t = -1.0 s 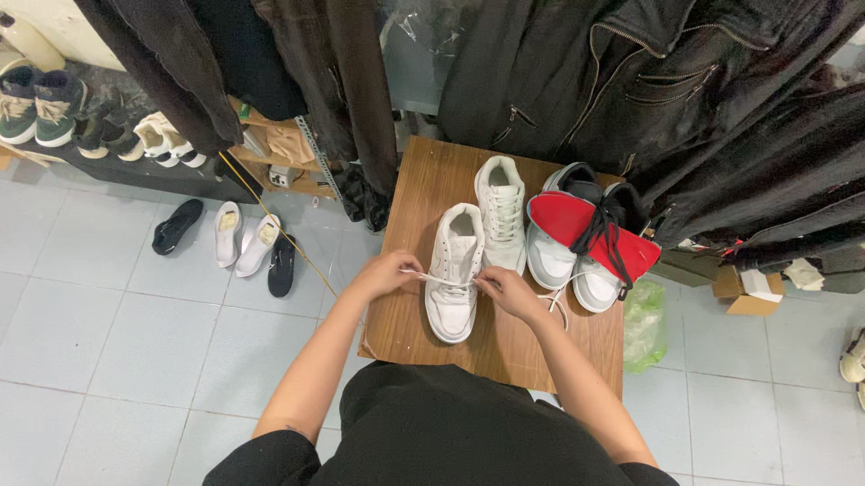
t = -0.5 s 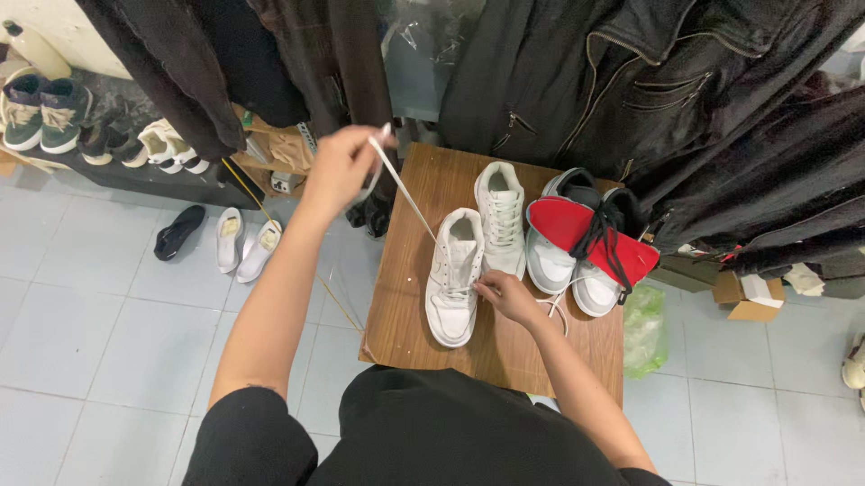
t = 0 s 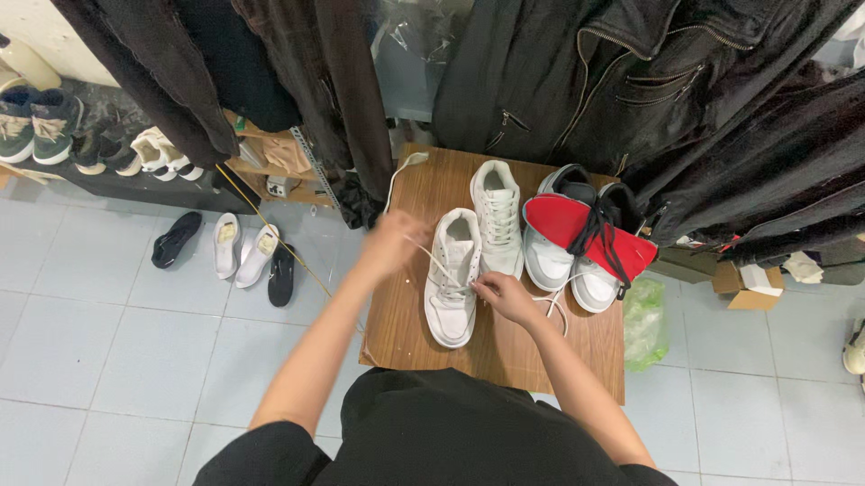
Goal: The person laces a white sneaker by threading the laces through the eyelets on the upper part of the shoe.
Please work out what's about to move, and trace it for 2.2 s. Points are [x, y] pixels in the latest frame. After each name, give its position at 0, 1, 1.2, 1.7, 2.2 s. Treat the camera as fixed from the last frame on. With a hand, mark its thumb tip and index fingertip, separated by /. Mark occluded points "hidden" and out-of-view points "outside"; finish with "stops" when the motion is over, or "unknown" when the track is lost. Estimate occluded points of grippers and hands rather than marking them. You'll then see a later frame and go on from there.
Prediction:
white shoelace: [453, 279] [462, 284] [491, 278] [465, 288] [482, 279]
left hand: [416, 239]/[423, 227] [445, 273]/[439, 261] [483, 275]/[491, 280] [429, 275]/[430, 287] [423, 285]/[427, 297]
right hand: [474, 287]/[477, 290] [493, 270]/[505, 283] [517, 274]/[523, 287] [550, 304]/[549, 324] [641, 275]/[633, 236]

